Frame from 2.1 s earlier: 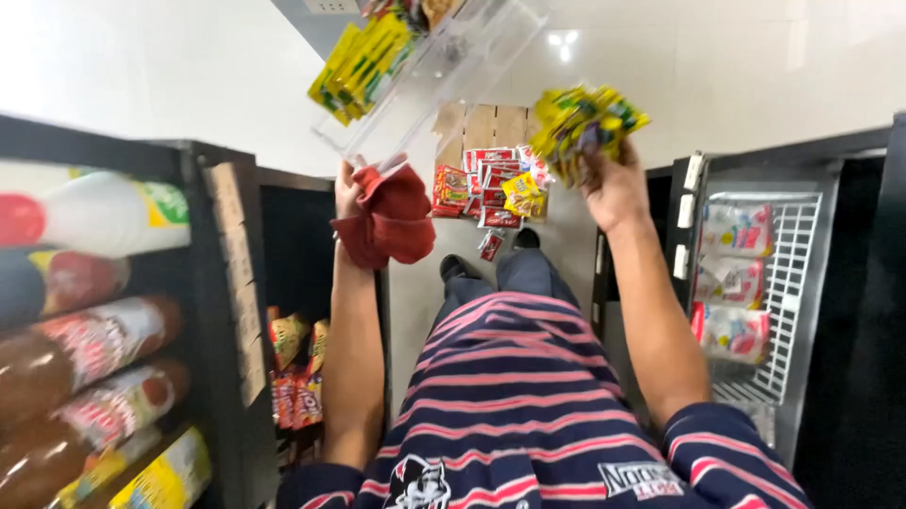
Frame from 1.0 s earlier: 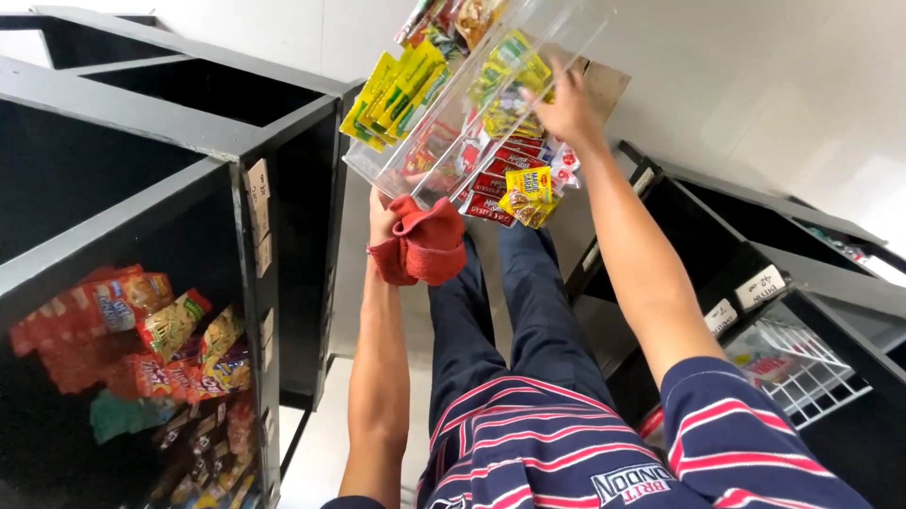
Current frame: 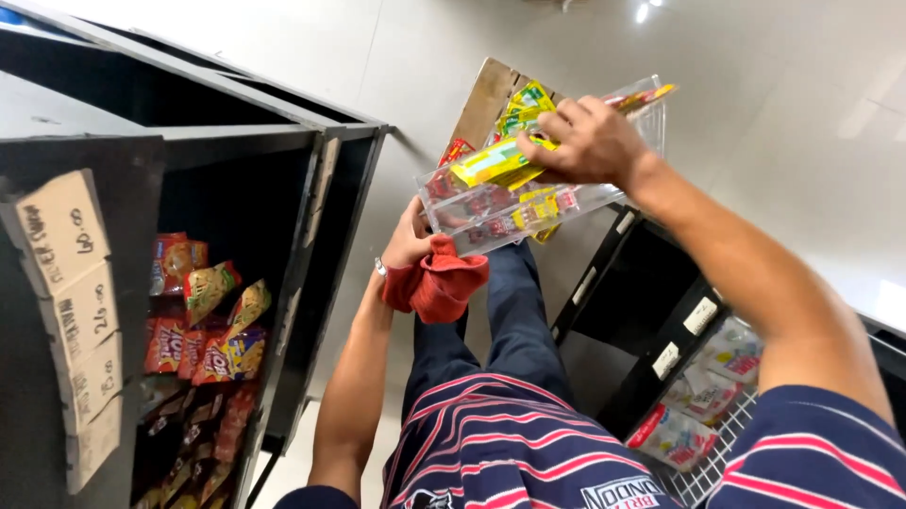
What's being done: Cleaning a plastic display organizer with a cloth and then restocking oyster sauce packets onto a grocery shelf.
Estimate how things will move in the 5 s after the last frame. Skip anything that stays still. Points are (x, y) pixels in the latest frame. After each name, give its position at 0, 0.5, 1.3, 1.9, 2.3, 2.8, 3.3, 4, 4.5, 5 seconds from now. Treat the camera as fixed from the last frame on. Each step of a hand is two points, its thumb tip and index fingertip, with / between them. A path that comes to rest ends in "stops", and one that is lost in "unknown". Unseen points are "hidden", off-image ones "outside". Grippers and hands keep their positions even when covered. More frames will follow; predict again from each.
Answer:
clear plastic display organizer: (541, 173) (522, 187) (431, 101) (450, 218) (426, 252) (460, 253) (471, 291) (538, 265) (538, 243) hidden
red cloth: (436, 281) (436, 276) (413, 216) (388, 314) (380, 347) (412, 327) (409, 353) (462, 315) (485, 260) (455, 258)
bunch of yellow seasoning and sauce packets: (545, 141) (571, 122) (523, 168) hidden hidden hidden hidden (545, 131) stops
red oyster sauce packet: (481, 234) (481, 234) (481, 234) (481, 234) (481, 234) (521, 225) (566, 267) (542, 111) stops
small red and white sachet: hidden hidden hidden hidden hidden hidden hidden hidden (605, 146) (589, 161)
left hand: (451, 237)/(447, 191) (447, 231)/(449, 192) (398, 176)/(396, 163) (390, 291)/(390, 269) (378, 316)/(383, 301) (406, 302)/(410, 291) (420, 321)/(422, 311) (474, 292)/(471, 271) (491, 246)/(491, 233) (473, 235)/(470, 239)
right hand: (527, 171)/(524, 135) (526, 145)/(525, 127) (508, 163)/(522, 152) unknown

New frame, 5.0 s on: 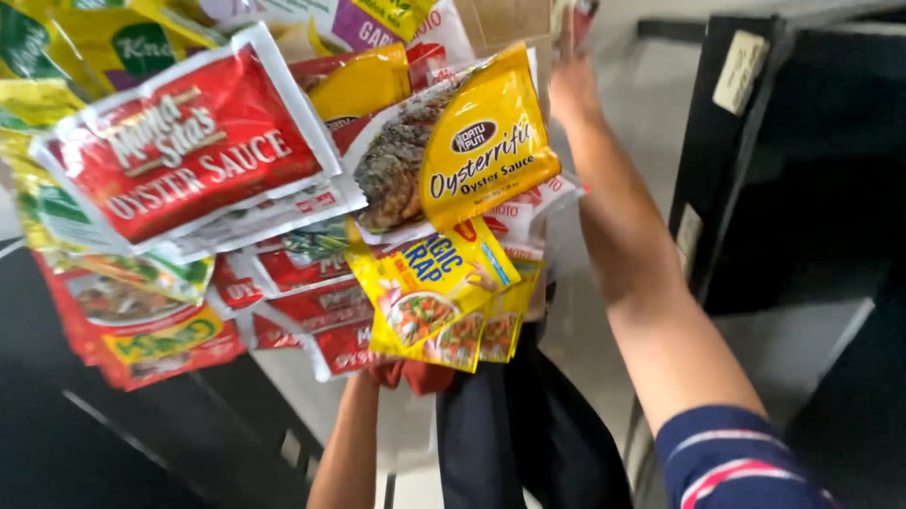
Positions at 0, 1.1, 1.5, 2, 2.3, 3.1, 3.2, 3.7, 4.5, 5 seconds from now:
red cloth: (413, 375) outside outside hidden outside outside outside outside outside outside
small red and white sachet: (573, 25) (344, 147) (344, 147) (344, 147) (344, 147) hidden hidden hidden hidden hidden
left hand: (425, 314)/(430, 311) outside outside outside outside outside outside outside outside outside

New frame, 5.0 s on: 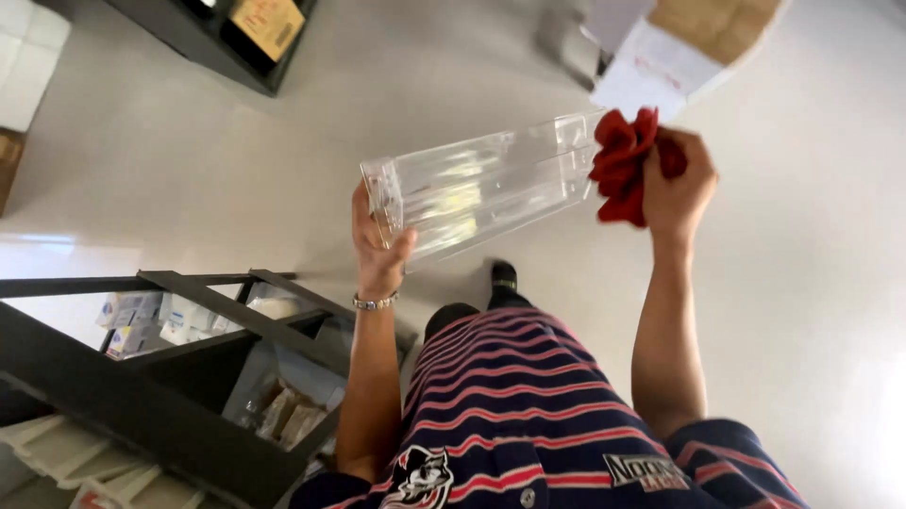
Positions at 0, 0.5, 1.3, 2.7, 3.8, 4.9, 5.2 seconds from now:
clear plastic display organizer: (481, 187) (403, 56) outside outside outside outside outside
red cloth: (627, 165) (398, 113) outside outside outside outside outside
left hand: (418, 231)/(377, 171) (374, 109)/(323, 76) outside outside outside outside outside
right hand: (633, 152)/(635, 136) (399, 114)/(389, 70) outside outside outside outside outside

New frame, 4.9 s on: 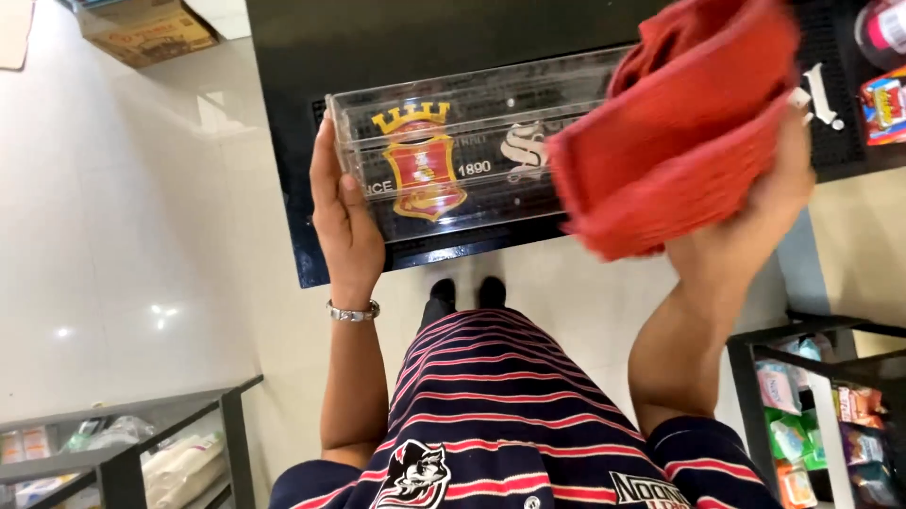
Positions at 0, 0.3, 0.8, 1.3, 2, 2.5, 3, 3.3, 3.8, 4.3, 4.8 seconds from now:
clear plastic display organizer: (517, 141) (528, 137) (511, 148) (516, 156) (521, 190) (456, 91) (473, 64) (493, 33) (660, 254) outside (602, 376)
red cloth: (679, 127) (373, 147) (631, 91) (705, 99) (721, 22) (655, 0) (337, 229) (535, 284) (595, 493) outside (615, 474)
left hand: (349, 174)/(325, 126) (372, 198)/(335, 154) (353, 177)/(301, 134) (352, 180)/(327, 135) (447, 259)/(348, 153) (587, 211)/(473, 85) (648, 176)/(569, 49) (629, 200)/(596, 97) (634, 329)/(666, 311) outside (564, 388)/(660, 455)
right hand: (617, 155)/(660, 101) (407, 177)/(396, 105) (643, 104)/(673, 65) (676, 139)/(723, 91) (676, 41)/outside (624, 15)/outside (544, 216)/(536, 69) (503, 361)/(490, 292) outside/(586, 483) outside (647, 485)/(658, 463)

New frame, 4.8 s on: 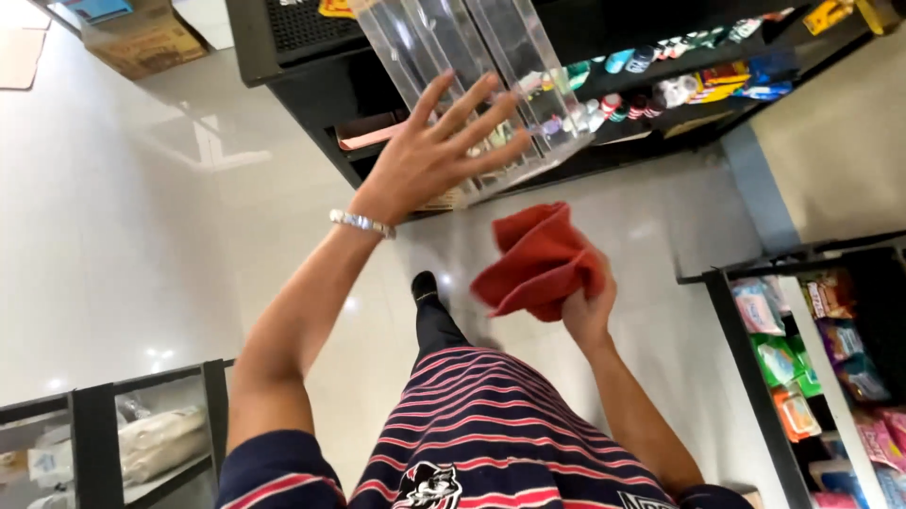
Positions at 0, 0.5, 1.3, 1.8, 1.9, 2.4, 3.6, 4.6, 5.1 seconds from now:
clear plastic display organizer: (474, 78) outside outside outside outside outside outside outside outside
red cloth: (538, 263) outside outside outside outside outside (483, 133) outside outside
left hand: (461, 134)/(531, 137) (362, 17)/(408, 3) (353, 21)/outside (354, 10)/outside (354, 7)/outside (324, 36)/outside (326, 50)/(346, 21) (597, 391)/(646, 406) (616, 426)/(667, 436)
right hand: (569, 269)/(573, 240) (565, 25)/(595, 1) (426, 7)/outside outside outside outside (506, 142)/(523, 106) outside outside

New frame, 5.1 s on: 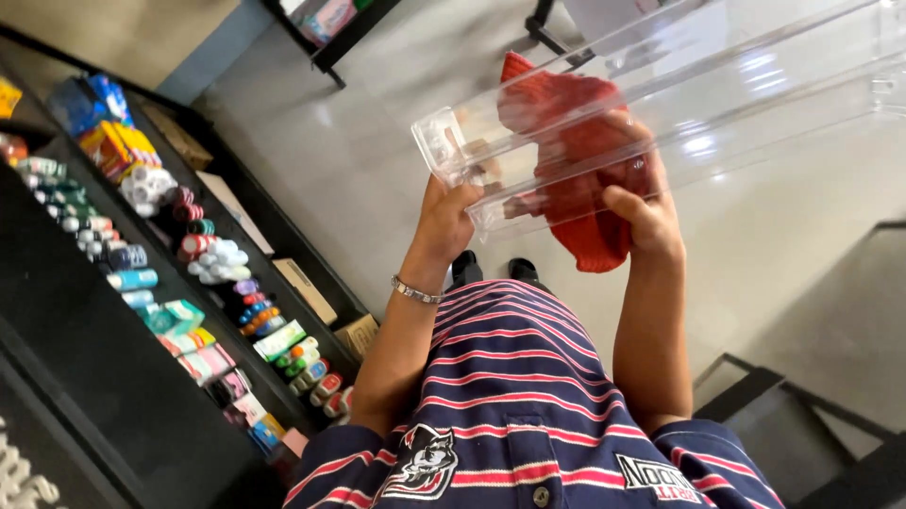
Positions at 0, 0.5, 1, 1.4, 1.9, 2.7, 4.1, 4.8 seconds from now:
clear plastic display organizer: (665, 106) (696, 200) (816, 249) outside outside outside outside outside
red cloth: (573, 158) (612, 199) (742, 234) (852, 252) outside outside outside outside
left hand: (478, 190)/(467, 128) (502, 209)/(511, 123) (613, 232)/(613, 151) (749, 280)/(734, 165) (845, 258)/(817, 162) (865, 144)/(901, 65) outside outside
right hand: (604, 198)/(614, 116) (633, 242)/(652, 201) (804, 301)/(772, 240) outside/(884, 280) outside outside outside outside

